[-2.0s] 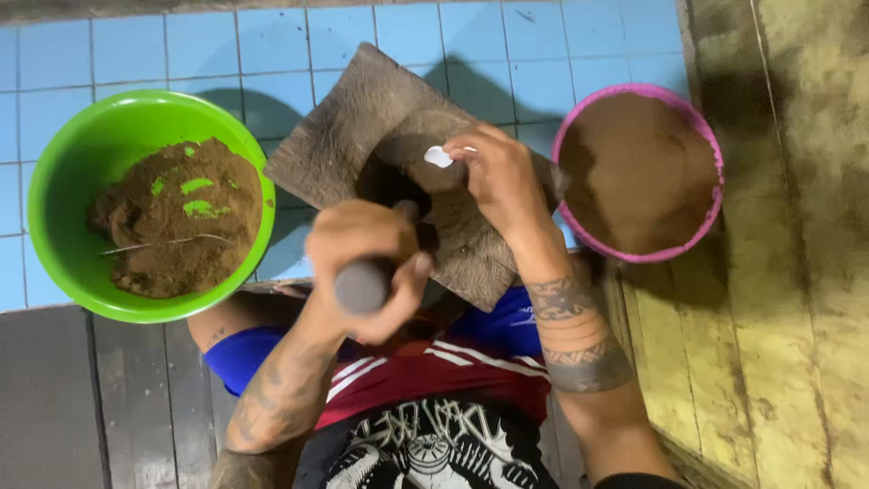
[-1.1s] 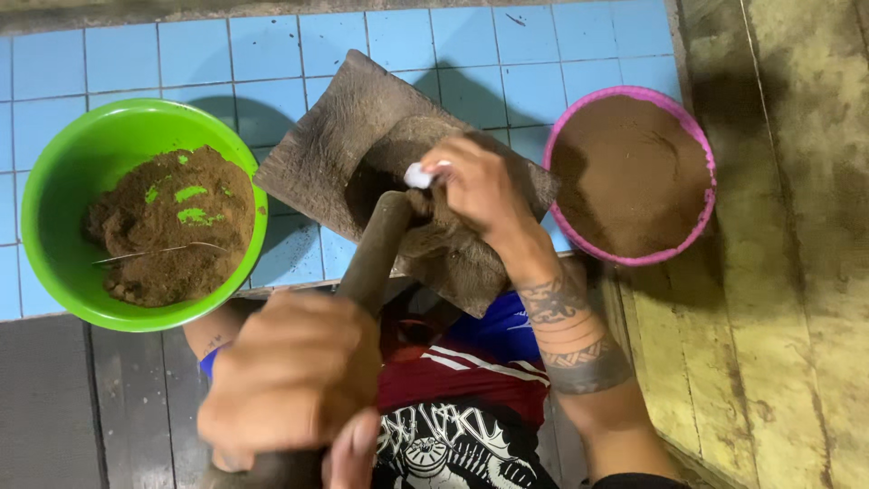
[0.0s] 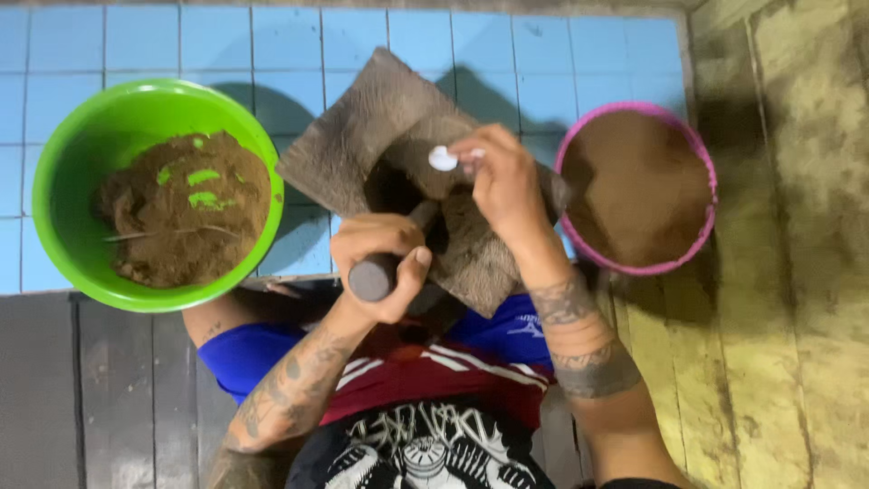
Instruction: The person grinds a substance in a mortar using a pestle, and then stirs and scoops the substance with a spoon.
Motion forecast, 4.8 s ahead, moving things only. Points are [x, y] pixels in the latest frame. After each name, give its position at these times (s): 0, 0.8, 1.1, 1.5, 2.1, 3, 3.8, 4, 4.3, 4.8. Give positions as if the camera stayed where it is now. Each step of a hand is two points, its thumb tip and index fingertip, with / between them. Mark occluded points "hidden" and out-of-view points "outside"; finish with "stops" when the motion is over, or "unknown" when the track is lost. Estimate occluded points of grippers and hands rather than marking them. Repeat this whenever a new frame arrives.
dark wooden pestle: [395, 249] [392, 256] [374, 257] [382, 246] [393, 240] [387, 265] [386, 266] [417, 243] [387, 264] [412, 243]
white plastic spoon: [458, 156] [456, 183] [466, 145] [434, 164] [485, 191] [441, 184] [476, 141] [468, 155] [446, 183] [444, 158]
left hand: [429, 245]/[409, 276] [431, 253]/[410, 291] [413, 311]/[380, 354] [418, 249]/[395, 284] [436, 226]/[410, 256] [422, 332]/[388, 357] [425, 354]/[384, 372] [458, 264]/[433, 281] [418, 310]/[390, 332] [449, 251]/[425, 276]
right hand: [483, 151]/[450, 155] [459, 186]/[450, 185] [477, 138]/[462, 143] [449, 165]/[427, 175] [489, 164]/[484, 178] [446, 175]/[436, 189] [483, 135]/[474, 148] [487, 149]/[469, 162] [472, 194]/[441, 195] [463, 156]/[442, 164]

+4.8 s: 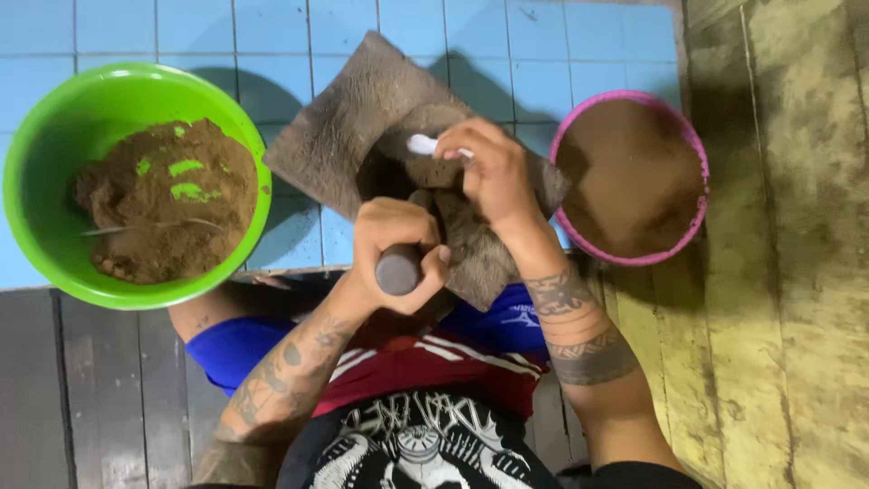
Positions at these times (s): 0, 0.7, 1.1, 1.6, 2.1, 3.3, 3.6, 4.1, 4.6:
dark wooden pestle: [407, 238] [393, 237] [384, 264] [376, 287] [399, 254] [414, 241] [391, 279] [397, 260] [397, 239]
white plastic spoon: [439, 148] [465, 151] [453, 145] [429, 174] [450, 167] [466, 153] [429, 196] [427, 170] [471, 153]
left hand: [446, 247]/[421, 271] [430, 230]/[408, 259] [429, 303]/[396, 330] [420, 376]/[383, 413] [438, 271]/[413, 290] [456, 257]/[428, 276] [434, 342]/[391, 367] [439, 278]/[417, 302] [437, 244]/[406, 271]
right hand: [458, 146]/[436, 155] [482, 143]/[465, 147] [460, 137]/[451, 144] [435, 169]/[416, 184] [454, 152]/[440, 163] [470, 134]/[462, 146] [424, 191]/[426, 207] [455, 183]/[426, 179] [481, 129]/[470, 145]

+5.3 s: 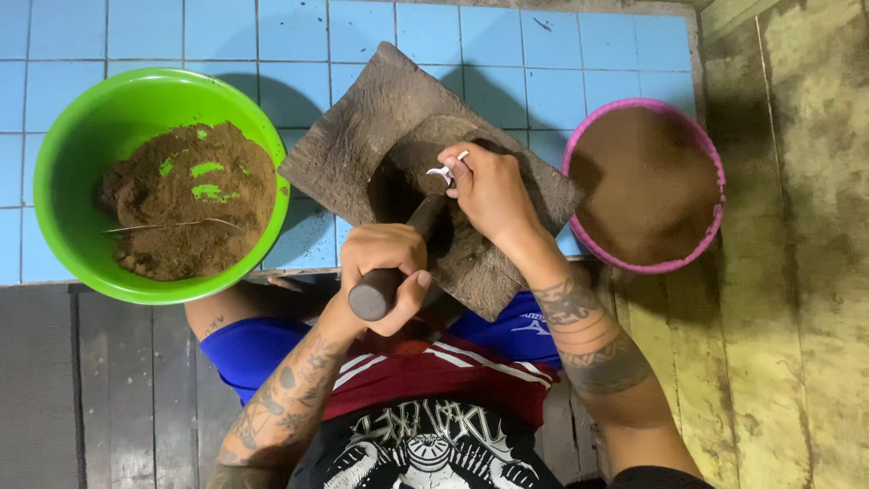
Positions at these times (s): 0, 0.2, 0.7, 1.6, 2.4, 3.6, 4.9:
dark wooden pestle: [406, 244] [405, 247] [400, 250] [399, 246] [393, 254] [419, 292] [410, 251]
white plastic spoon: [449, 167] [454, 162] [485, 174] [486, 191] [414, 168] [436, 166] [510, 164]
left hand: [433, 268]/[406, 295] [433, 267]/[406, 294] [435, 260]/[413, 287] [421, 257]/[406, 289] [417, 265]/[400, 295] [448, 393]/[411, 398] [446, 288]/[417, 326]
right hand: [449, 159]/[439, 160] [465, 147]/[449, 151] [511, 169]/[492, 164] [512, 177]/[493, 185] [412, 169]/[409, 184] [438, 152]/[431, 165] [543, 159]/[528, 150]

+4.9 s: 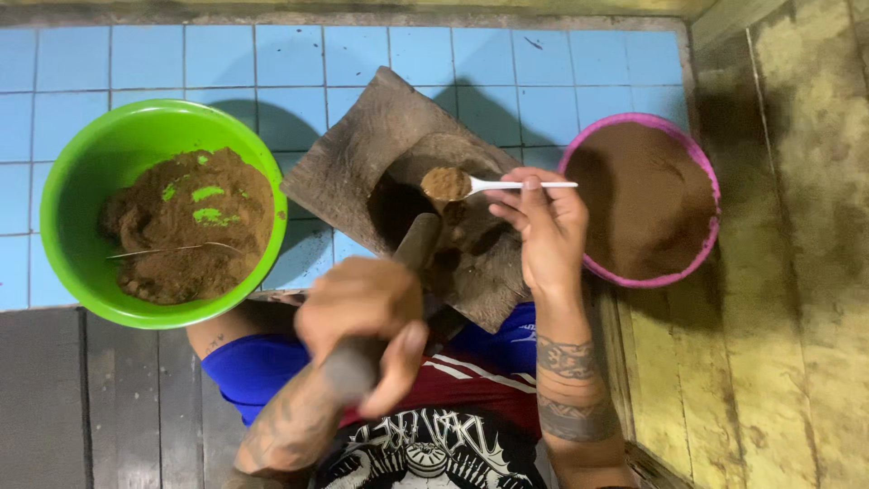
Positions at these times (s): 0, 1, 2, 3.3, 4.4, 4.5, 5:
dark wooden pestle: [394, 285] [397, 266] [413, 265] [412, 283] [401, 268] [398, 275] [402, 253]
white plastic spoon: [500, 185] [484, 187] [461, 174] [452, 199] [485, 172] [478, 176] [462, 181]
left hand: [427, 323]/[403, 357] [428, 289]/[405, 314] [445, 297]/[428, 317] [440, 343]/[407, 368] [432, 281]/[414, 309] [427, 304]/[404, 336] [425, 275]/[397, 305]
right hand: [532, 180]/[518, 171] [500, 189]/[483, 187] [485, 169]/[459, 176] [462, 193]/[449, 201] [517, 160]/[494, 168] [508, 169]/[488, 176] [467, 174]/[456, 173]

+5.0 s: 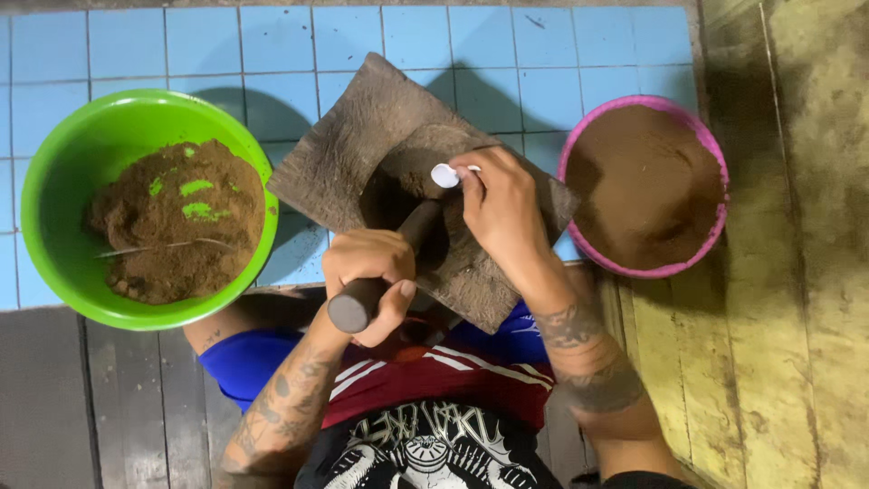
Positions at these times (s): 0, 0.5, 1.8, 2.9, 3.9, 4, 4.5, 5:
dark wooden pestle: [394, 253] [382, 257] [383, 258] [379, 261] [379, 263] [377, 265] [361, 222] [359, 214]
white plastic spoon: [458, 173] [419, 172] [472, 189] [473, 192] [483, 218] [469, 233] [439, 232] [458, 218]
left hand: [419, 275]/[391, 306] [411, 283]/[386, 308] [409, 282]/[385, 309] [407, 284]/[387, 308] [407, 274]/[387, 303] [403, 276]/[386, 305] [380, 203]/[372, 233] [378, 190]/[371, 223]
right hand: [463, 165]/[451, 164] [413, 163]/[406, 169] [492, 177]/[478, 178] [494, 183]/[482, 189] [483, 210]/[483, 209] [464, 225]/[468, 221] [439, 227]/[444, 219] [456, 220]/[462, 217]

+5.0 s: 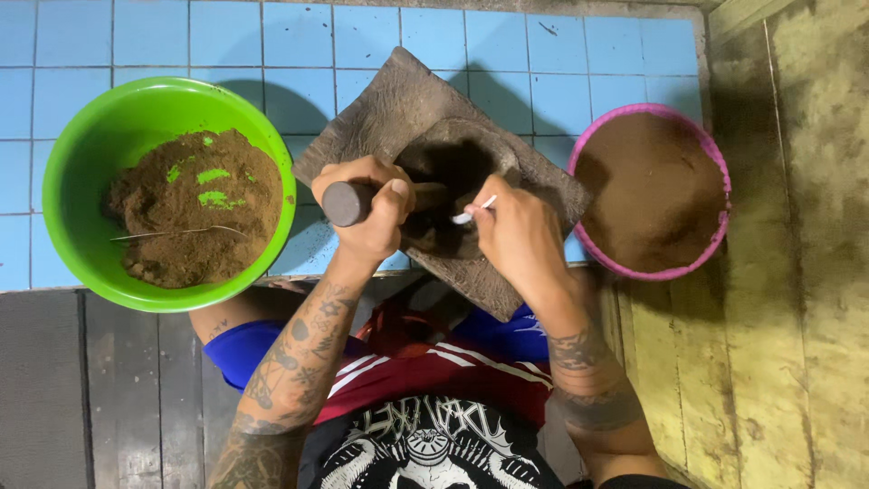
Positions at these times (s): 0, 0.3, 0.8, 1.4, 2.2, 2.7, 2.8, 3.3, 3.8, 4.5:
dark wooden pestle: [386, 198] [386, 182] [382, 161] [377, 200] [409, 246] [396, 256] [395, 257] [405, 233] [401, 233] [399, 244]
white plastic spoon: [474, 211] [464, 214] [461, 220] [481, 195] [457, 166] [459, 176] [472, 179] [508, 201] [496, 209] [507, 187]
left hand: [406, 176]/[396, 208] [405, 149]/[401, 184] [394, 110]/[409, 142] [382, 169]/[386, 204] [435, 264]/[404, 286] [434, 265]/[403, 287] [434, 266]/[403, 291] [416, 219]/[409, 258] [405, 225]/[403, 261] [410, 233]/[406, 267]
right hand: [472, 213]/[478, 210] [455, 214]/[459, 212] [459, 216]/[458, 219] [482, 194]/[480, 198] [457, 155]/[450, 160] [477, 163]/[463, 163] [492, 168]/[478, 166] [532, 209]/[515, 198] [517, 217]/[504, 206] [516, 199]/[505, 185]

